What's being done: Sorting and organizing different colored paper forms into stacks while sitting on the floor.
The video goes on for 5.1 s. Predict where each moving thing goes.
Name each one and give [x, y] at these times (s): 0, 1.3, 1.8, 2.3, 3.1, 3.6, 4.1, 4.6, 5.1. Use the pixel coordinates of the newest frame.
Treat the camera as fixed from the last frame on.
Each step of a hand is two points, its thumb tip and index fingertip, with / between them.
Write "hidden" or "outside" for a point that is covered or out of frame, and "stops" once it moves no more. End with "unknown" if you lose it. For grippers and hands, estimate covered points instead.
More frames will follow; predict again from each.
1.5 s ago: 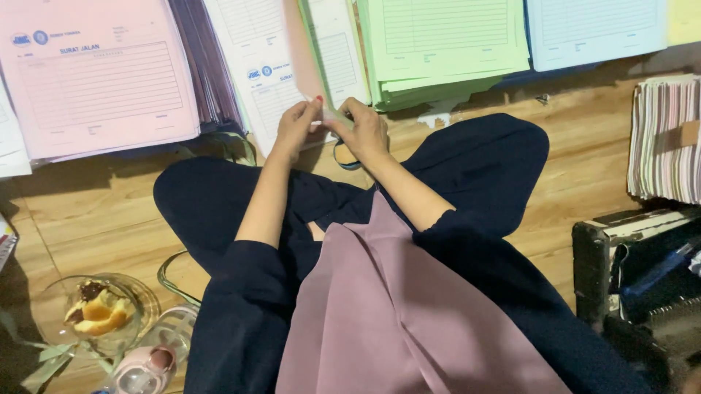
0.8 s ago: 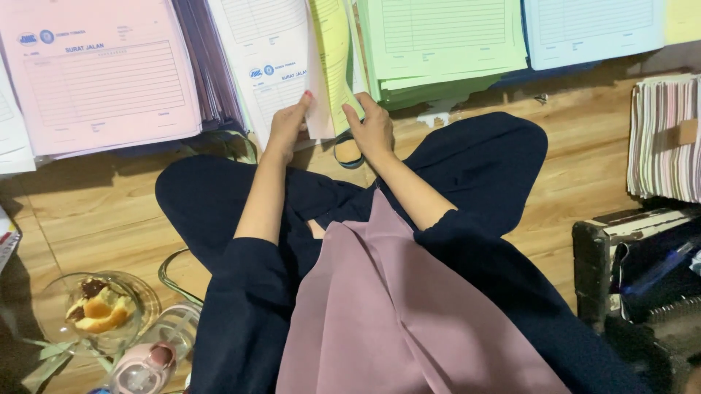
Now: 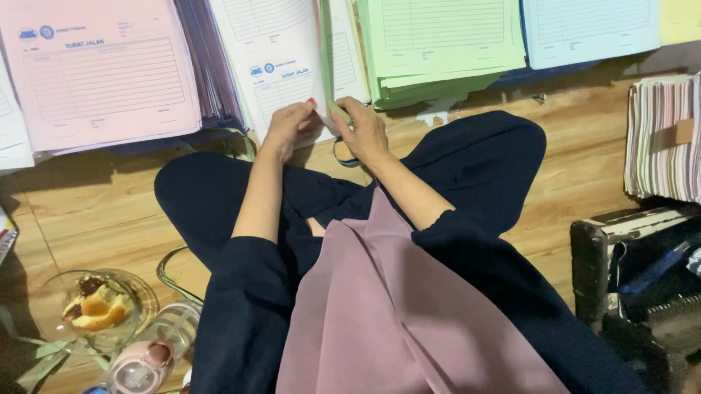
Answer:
left hand: [312, 101]/[313, 114] [320, 107]/[317, 110] [310, 103]/[311, 109] [317, 116]/[328, 105] [319, 110]/[317, 116] [322, 114]/[311, 122] [325, 110]/[323, 115] [336, 123]/[328, 119] [336, 127]/[328, 122]
right hand: [332, 115]/[335, 106] [335, 113]/[341, 109] [334, 110]/[347, 109] [348, 97]/[345, 90] [320, 114]/[333, 94] [350, 101]/[350, 89] [333, 104]/[339, 101] [330, 110]/[340, 108] [334, 109]/[339, 110]

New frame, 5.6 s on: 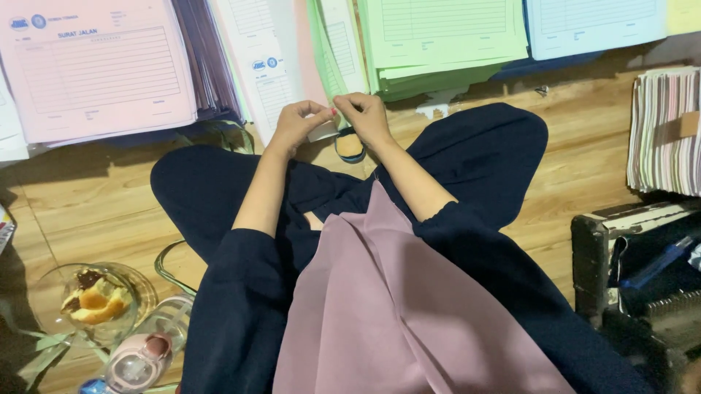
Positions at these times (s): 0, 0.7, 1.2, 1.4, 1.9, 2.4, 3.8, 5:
left hand: [336, 114]/[326, 116] [332, 107]/[324, 116] [327, 105]/[321, 115] [328, 105]/[322, 116] [327, 104]/[322, 114] [327, 103]/[323, 114] [321, 116]/[314, 118] [317, 100]/[310, 115]
right hand: [336, 99]/[334, 102] [338, 111]/[331, 107] [333, 110]/[333, 103] [324, 127]/[328, 105] [324, 137]/[328, 105] [337, 135]/[331, 109] [364, 106]/[370, 103] [333, 121]/[338, 118]

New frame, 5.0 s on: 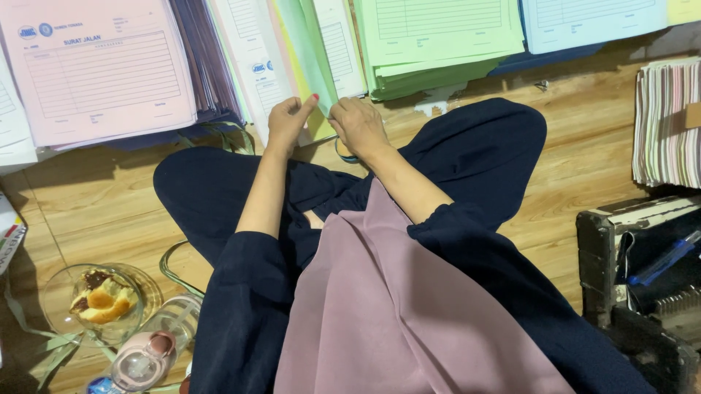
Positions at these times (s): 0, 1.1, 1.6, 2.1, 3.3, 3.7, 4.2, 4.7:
left hand: [314, 100]/[308, 115] [316, 106]/[307, 111] [316, 104]/[307, 108] [303, 94]/[305, 113] [306, 118]/[314, 108] [313, 116]/[292, 72] [320, 113]/[313, 117] [312, 103]/[315, 103]
right hand: [330, 120]/[335, 117] [335, 116]/[342, 114] [339, 109]/[343, 90] [340, 97]/[344, 83] [345, 106]/[351, 77] [344, 107]/[353, 69] [341, 112]/[335, 76] [333, 113]/[322, 92]

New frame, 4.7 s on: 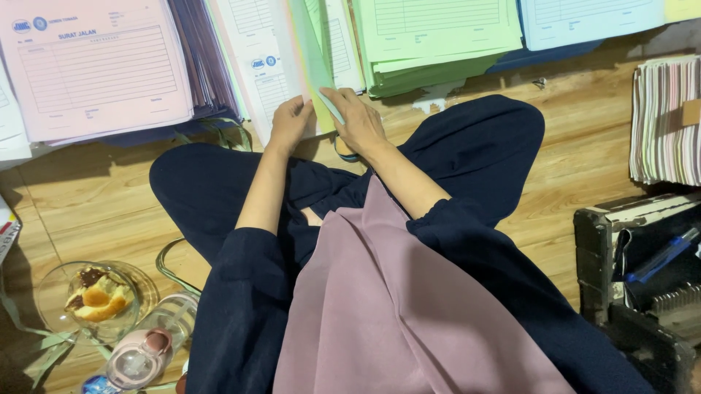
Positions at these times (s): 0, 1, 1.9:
left hand: [311, 101]/[314, 102] [317, 103]/[305, 81] [296, 92]/[267, 62]

